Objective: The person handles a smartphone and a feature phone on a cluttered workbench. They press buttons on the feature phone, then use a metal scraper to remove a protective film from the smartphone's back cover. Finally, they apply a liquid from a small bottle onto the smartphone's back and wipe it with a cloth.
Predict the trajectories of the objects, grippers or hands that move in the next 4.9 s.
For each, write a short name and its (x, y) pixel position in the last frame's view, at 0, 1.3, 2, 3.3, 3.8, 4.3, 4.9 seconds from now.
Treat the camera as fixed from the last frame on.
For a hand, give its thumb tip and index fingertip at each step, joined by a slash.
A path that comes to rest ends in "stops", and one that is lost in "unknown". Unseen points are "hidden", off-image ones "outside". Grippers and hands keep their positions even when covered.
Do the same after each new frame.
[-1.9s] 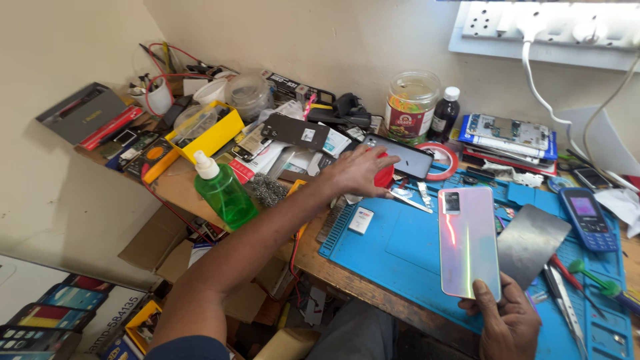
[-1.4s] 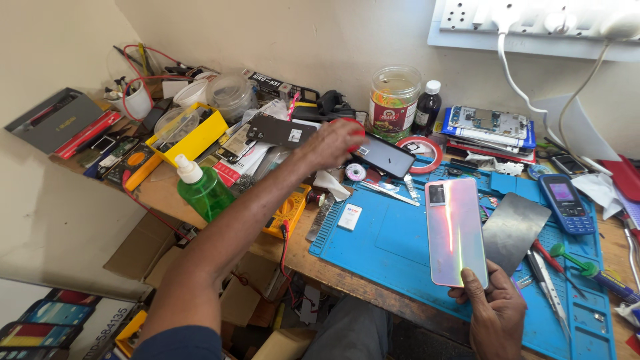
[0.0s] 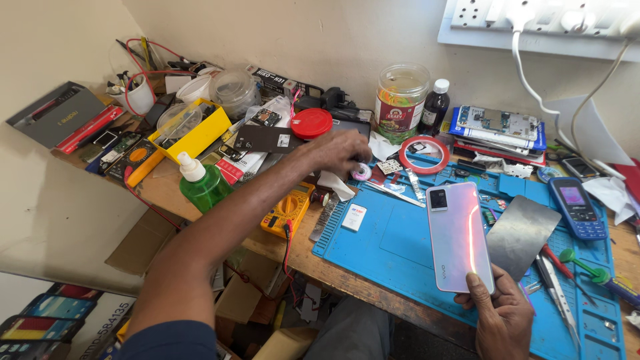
iridescent smartphone: (459, 237) (495, 232) (346, 100) hidden (446, 182) (495, 222) (493, 229)
thin grey metal sheet: (521, 235) (521, 235) (534, 231) (550, 235) stops
small black pry scraper: hidden hidden hidden hidden hidden outside (536, 262)
left hand: (358, 169)/(363, 162) (344, 175)/(361, 147) (325, 106)/(334, 95) (437, 175)/(440, 156) (480, 193)/(487, 164) (489, 221)/(500, 207) (505, 224)/(498, 209)
right hand: (472, 276)/(472, 263) (502, 274)/(501, 263) (508, 256)/(574, 226) (421, 194)/(420, 185) unknown

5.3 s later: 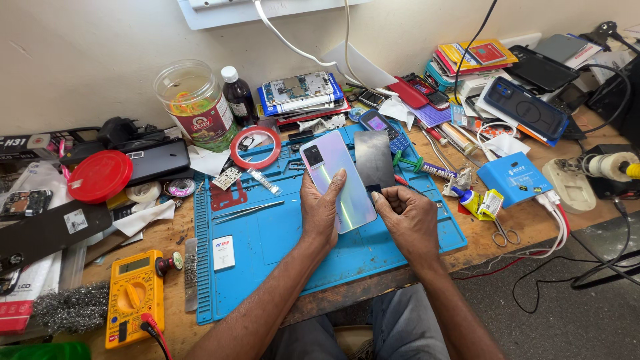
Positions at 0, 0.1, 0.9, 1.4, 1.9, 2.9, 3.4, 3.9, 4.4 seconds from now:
small black pry scraper: (374, 189) (370, 190) (373, 190) (372, 190) (372, 191) (372, 195) (369, 183) (366, 165) (361, 168)
right hand: (374, 196)/(376, 196) (373, 198)/(374, 196) (373, 195)/(374, 197) (370, 197)/(374, 200) (369, 196)/(372, 200) (363, 195)/(371, 198) (362, 186)/(367, 190) (358, 168)/(365, 177) (356, 170)/(360, 171)

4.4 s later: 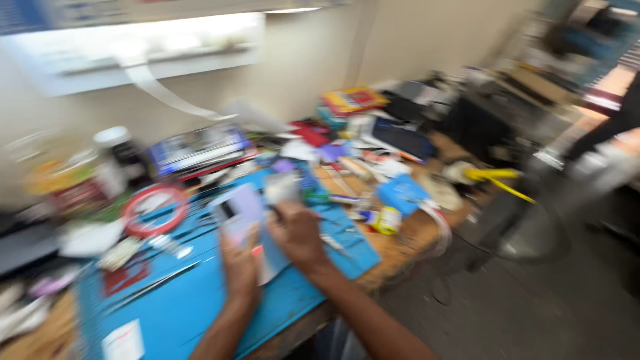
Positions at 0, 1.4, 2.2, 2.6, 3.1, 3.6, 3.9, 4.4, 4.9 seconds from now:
iridescent smartphone: (250, 230) (261, 229) (284, 240) (268, 202) (259, 222) stops
small black pry scraper: (274, 211) (270, 181) hidden hidden (303, 218) (298, 221) (297, 222) stops
left hand: (255, 227)/(232, 213) (263, 220)/(248, 203) (286, 234)/(279, 206) (250, 214)/(241, 193) (252, 217)/(240, 203) (257, 218)/(241, 204) stops
right hand: (270, 214)/(274, 214) (263, 186)/(271, 192) (288, 204)/(291, 207) (290, 235)/(288, 235) (298, 225)/(299, 231) (292, 227)/(293, 231) (291, 227)/(298, 237) (287, 230)/(290, 232) (289, 229)/(291, 232)

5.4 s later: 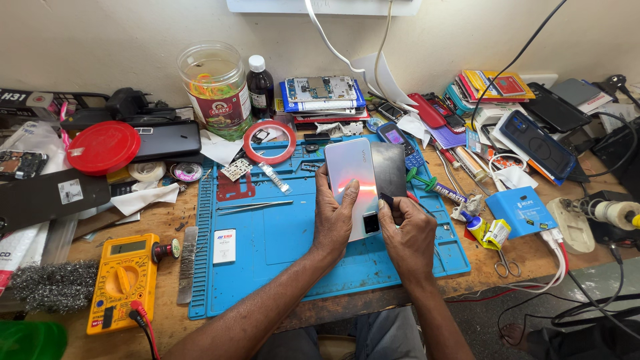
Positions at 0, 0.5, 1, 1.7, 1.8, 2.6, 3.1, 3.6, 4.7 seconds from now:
small black pry scraper: (387, 199) (387, 196) (397, 190) (395, 188) (395, 189) (390, 210) (391, 220) hidden hidden
left hand: (356, 183)/(338, 163) (358, 183)/(342, 162) (366, 186)/(351, 162) (362, 185)/(350, 164) (361, 184)/(350, 164) (354, 182)/(344, 165) (355, 183)/(345, 167) (353, 183)/(336, 161) (347, 173)/(338, 159)
right hand: (380, 202)/(380, 207) (382, 198)/(383, 208) (390, 193)/(391, 195) (390, 196)/(387, 199) (389, 199)/(387, 201) (386, 218)/(383, 213) (386, 229)/(383, 224) (474, 251)/(459, 238) (473, 144)/(481, 138)

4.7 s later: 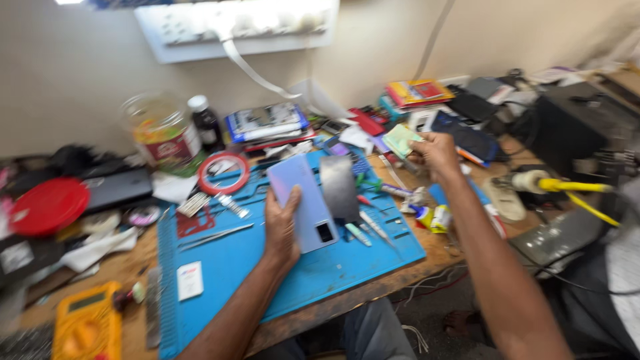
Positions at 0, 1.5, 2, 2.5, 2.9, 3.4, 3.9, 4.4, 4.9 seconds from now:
iridescent smartphone: (302, 204) (311, 211) (317, 214) (317, 212) (312, 218) (316, 226) stops
small black pry scraper: hidden (341, 199) (344, 194) (343, 192) (336, 197) (333, 188) (331, 180) (331, 183) (332, 186)
folded green banknote: (402, 140) (389, 147) stops
left hand: (298, 187)/(289, 177) (310, 195)/(301, 185) (319, 200)/(309, 191) (317, 197)/(309, 187) (316, 195)/(291, 171) (320, 201)/(299, 184) (323, 202)/(300, 184) (319, 196)/(301, 186) (315, 197)/(301, 189)
right hand: (408, 143)/(414, 138) (335, 204)/(336, 205) (339, 198)/(340, 199) (342, 199)/(340, 199) (332, 205)/(331, 208) (328, 193)/(329, 202) (324, 185)/(328, 199) (328, 188)/(330, 195) (324, 190)/(326, 201)

